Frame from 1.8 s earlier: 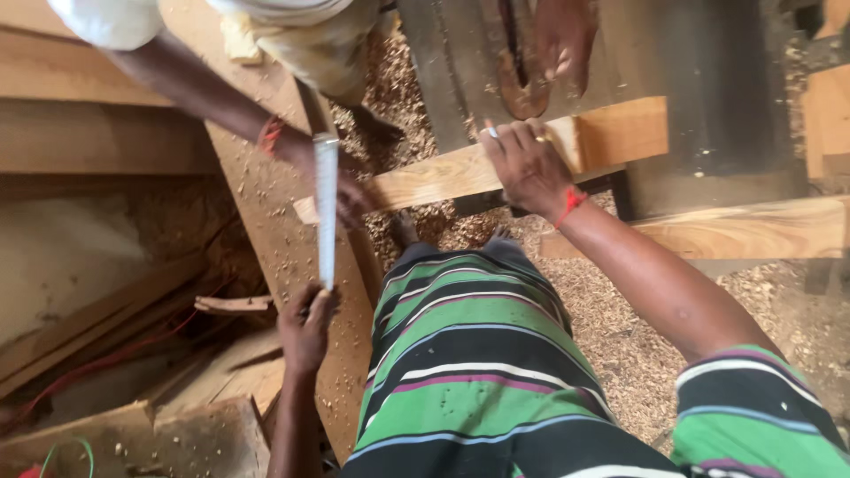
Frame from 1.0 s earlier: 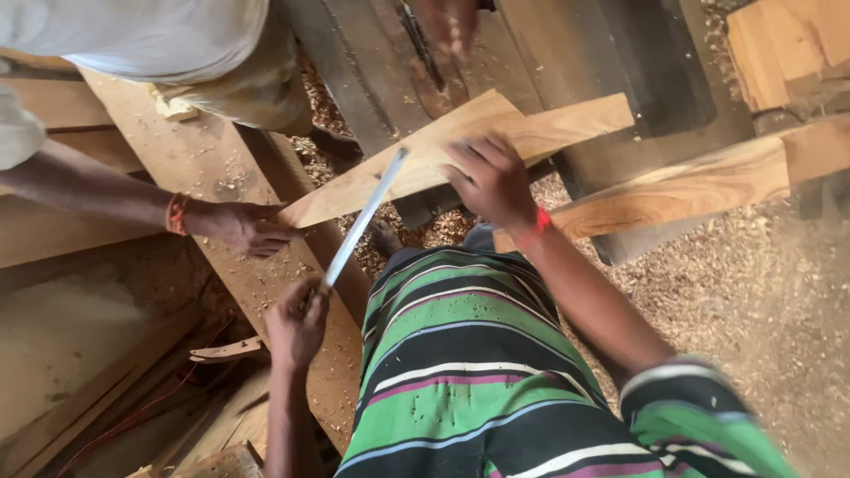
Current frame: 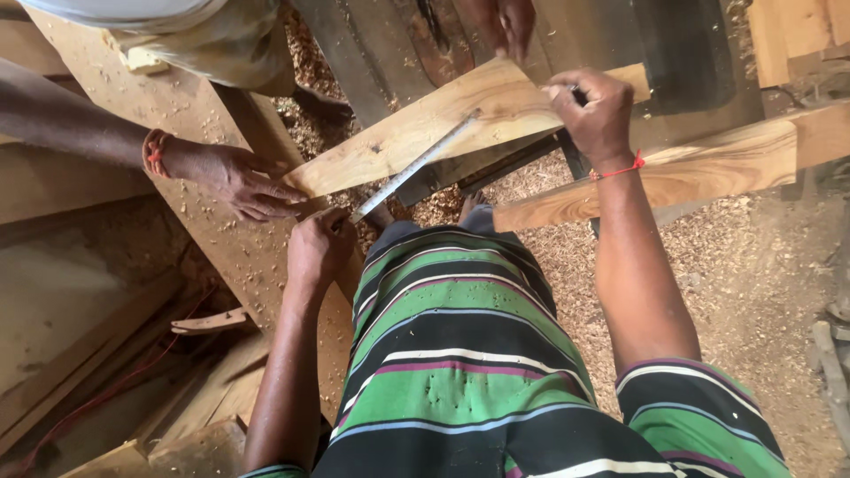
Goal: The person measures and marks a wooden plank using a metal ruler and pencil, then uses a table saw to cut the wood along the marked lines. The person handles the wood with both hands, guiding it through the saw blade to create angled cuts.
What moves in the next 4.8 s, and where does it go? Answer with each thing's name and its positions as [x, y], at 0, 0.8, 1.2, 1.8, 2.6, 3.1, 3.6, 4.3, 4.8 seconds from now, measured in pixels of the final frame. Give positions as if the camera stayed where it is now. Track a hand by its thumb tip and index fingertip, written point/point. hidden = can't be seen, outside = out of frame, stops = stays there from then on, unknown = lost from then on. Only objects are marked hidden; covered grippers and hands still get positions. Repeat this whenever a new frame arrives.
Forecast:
metal tape measure: [412, 167] [423, 185] [520, 112] [525, 96] [576, 84] [586, 80] [593, 85] [586, 86] [597, 82]
small white pencil: [551, 89] [625, 99] [661, 105] [637, 70] [650, 61] [645, 52] [650, 53] [704, 54] [653, 71]
left hand: [347, 223]/[350, 215] [356, 219]/[356, 214] [434, 110]/[431, 116] [446, 96]/[447, 95] [530, 81]/[511, 71] [547, 83]/[535, 87] [566, 91]/[546, 72] [546, 88]/[544, 82] [553, 87]/[552, 69]
right hand: [555, 86]/[553, 83] [620, 99]/[619, 98] [644, 124]/[648, 111] [621, 90]/[631, 83] [634, 84]/[645, 77] [631, 69]/[641, 68] [636, 71]/[646, 70] [716, 53]/[706, 47] [668, 74]/[660, 74]

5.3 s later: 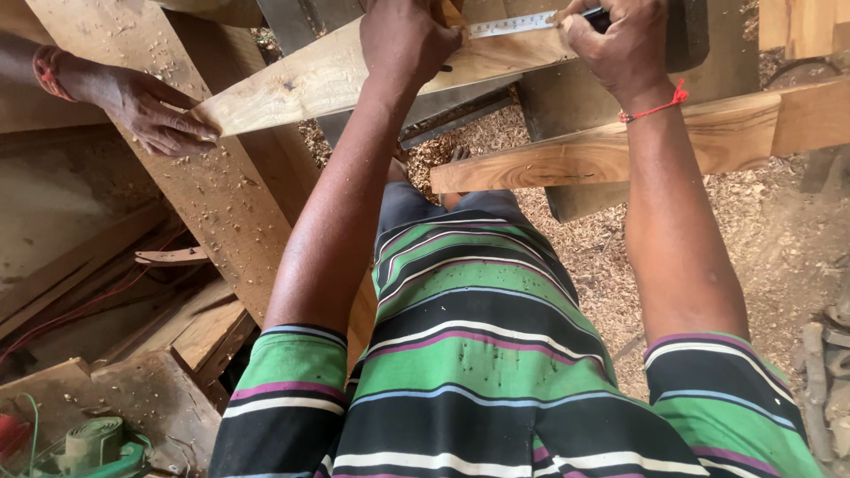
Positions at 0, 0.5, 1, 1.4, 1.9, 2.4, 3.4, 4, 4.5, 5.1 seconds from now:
pale tapered notched wooden plank: [352, 69] [352, 69] [352, 69] [352, 69] [352, 69] [352, 69] [352, 69] [352, 69] [352, 69] [366, 97]
metal tape measure: [498, 27] [496, 20] [495, 26] [428, 204] [391, 241] [392, 234] [391, 215] [396, 254] [392, 252] [383, 256]
small white pencil: [558, 17] [561, 10] hidden hidden hidden [523, 170] [513, 265] [432, 164] [426, 160] [378, 70]
left hand: [452, 24]/[441, 7] [449, 19]/[440, 19] [440, 3]/[436, 3] [399, 213]/[378, 213] [371, 259]/[353, 260] [372, 250]/[357, 251] [361, 234]/[351, 238] [373, 269]/[359, 269] [369, 272]/[358, 275] [365, 279]/[353, 286]
right hand: [580, 22]/[569, 21] [573, 13]/[587, 22] [568, 92]/[575, 96] [564, 17]/[563, 16] outside [522, 169]/[552, 115] [516, 269]/[500, 257] [436, 177]/[446, 81] [427, 175]/[436, 81] [394, 146]/[367, 64]

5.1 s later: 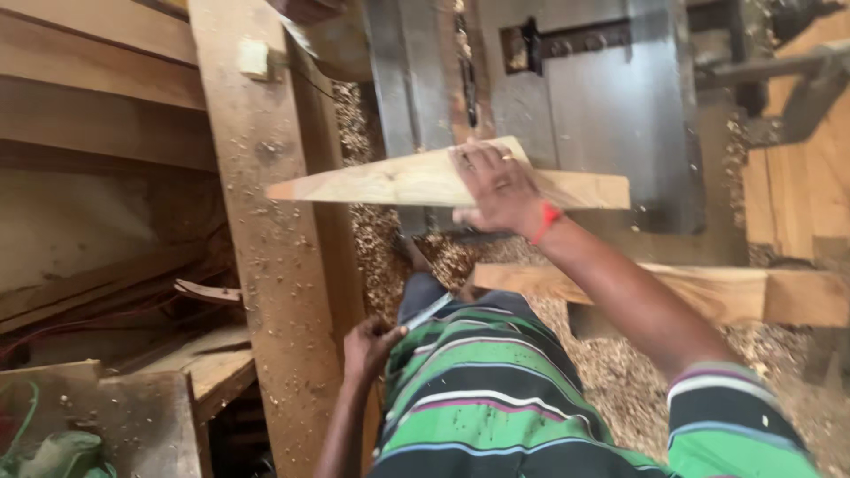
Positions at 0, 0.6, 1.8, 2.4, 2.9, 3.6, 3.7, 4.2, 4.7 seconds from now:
pale tapered notched wooden plank: [445, 179] [414, 92] [428, 185] [450, 171] [475, 172] [461, 168] stops
metal tape measure: [422, 315] [371, 316] [297, 114] [342, 161] [352, 152] [344, 147] [335, 145] [301, 142] [320, 144]
small white pencil: [464, 159] [479, 55] hidden [425, 176] [407, 149] hidden hidden hidden hidden
left hand: [403, 332]/[388, 339] [354, 334]/[342, 348] [284, 134]/[271, 143] [296, 133]/[296, 128] [313, 127]/[322, 124] [311, 124]/[314, 125] [289, 126]/[288, 114] [219, 127]/[212, 120] [229, 130]/[219, 120]
right hand: [461, 214]/[458, 154] [452, 153]/[466, 63] [453, 164]/[458, 172] [407, 192]/[411, 182] [389, 172]/[388, 149] [380, 159]/[377, 148] stops

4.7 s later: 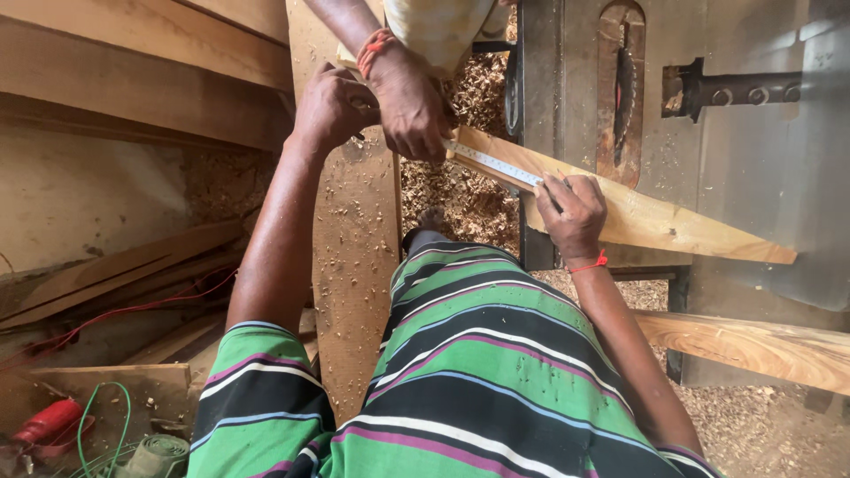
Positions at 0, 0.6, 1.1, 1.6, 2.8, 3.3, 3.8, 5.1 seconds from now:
metal tape measure: [478, 157] [520, 157] [666, 203] [623, 282] [621, 213] [599, 245] [586, 210] [591, 204]
left hand: [378, 117]/[371, 105] [397, 129]/[391, 100] [531, 227]/[517, 217] [551, 258]/[544, 255] [550, 177]/[546, 172] [499, 216]/[498, 214] [456, 152]/[458, 152] [451, 150]/[457, 151]
right hand: [539, 189]/[545, 175] [547, 207]/[565, 179] [666, 320]/[670, 313] [703, 357]/[717, 343] [713, 248]/[718, 251] [706, 267]/[705, 266] [707, 256]/[711, 254] [735, 257]/[730, 267]

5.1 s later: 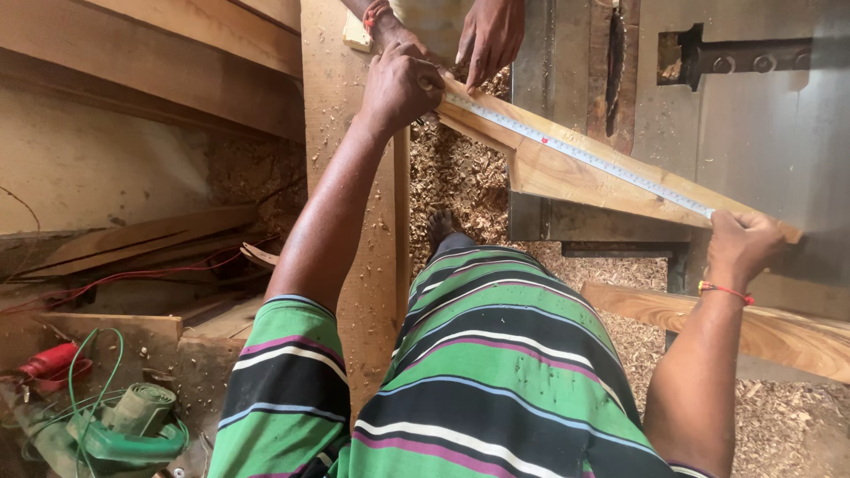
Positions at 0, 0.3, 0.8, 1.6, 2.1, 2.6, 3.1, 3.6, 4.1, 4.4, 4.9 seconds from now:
metal tape measure: [571, 151] [575, 152] [580, 154] [583, 152] [595, 155] [587, 138] [610, 132] [612, 137] [613, 133] [617, 136] [574, 151]
small white pencil: hidden hidden hidden hidden hidden hidden [780, 217] [789, 221] [779, 229] [787, 234] [771, 246]
left hand: [431, 85]/[437, 87] [428, 85]/[434, 85] [446, 94]/[438, 85] [441, 84]/[443, 81] [450, 72]/[454, 72] [468, 49]/[465, 41] [461, 45]/[452, 38] [461, 48]/[454, 41] [457, 45]/[452, 38] [460, 44]/[453, 37] [431, 98]/[421, 98]
right hand: [722, 219]/[717, 230] [729, 221]/[727, 222] [724, 215]/[727, 218] [729, 213]/[734, 215] [743, 216]/[745, 220] [825, 250]/[823, 242] [786, 217]/[779, 214] [783, 218]/[780, 212] [773, 226]/[765, 228] [778, 229]/[777, 225] [770, 238]/[767, 234]

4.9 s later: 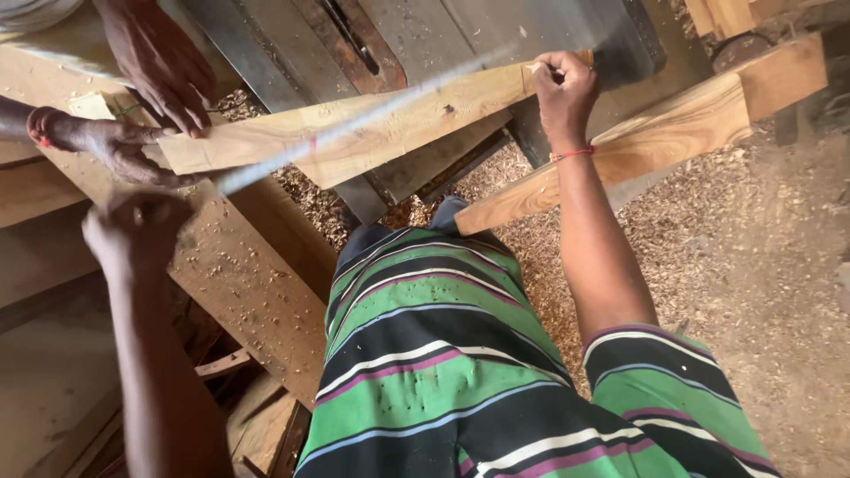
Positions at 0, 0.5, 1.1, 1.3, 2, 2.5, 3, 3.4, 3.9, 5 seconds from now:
pale tapered notched wooden plank: [369, 130] [369, 130] [369, 130] [369, 130] [369, 130] [369, 130] [369, 130] [369, 130] [398, 82] [319, 93]
darker-grained tapered wooden plank: [657, 133] [657, 133] [657, 133] [657, 133] [657, 133] [657, 133] [657, 133] [657, 133] [655, 120] [563, 148]
metal tape measure: [345, 127] [323, 179] [232, 250] [279, 354] outside outside [366, 379] [365, 199] [386, 161] [225, 218]
small white pencil: [549, 70] [550, 71] [454, 200] [380, 259] hidden hidden hidden hidden hidden hidden
left hand: [181, 198]/[172, 206] [254, 327]/[250, 330] [283, 371]/[289, 365] [297, 401]/[301, 394] outside/[362, 469] outside [356, 356]/[366, 349] [384, 188]/[377, 190] [365, 109]/[371, 129] [228, 192]/[223, 194]
right hand: [542, 65]/[538, 63] [550, 66]/[545, 66] [454, 200]/[441, 194] [383, 257]/[367, 257] [418, 324]/[408, 312] [437, 387]/[429, 370] [398, 336]/[387, 333] [634, 126]/[648, 127] [692, 62]/[700, 84] [569, 174]/[596, 111]

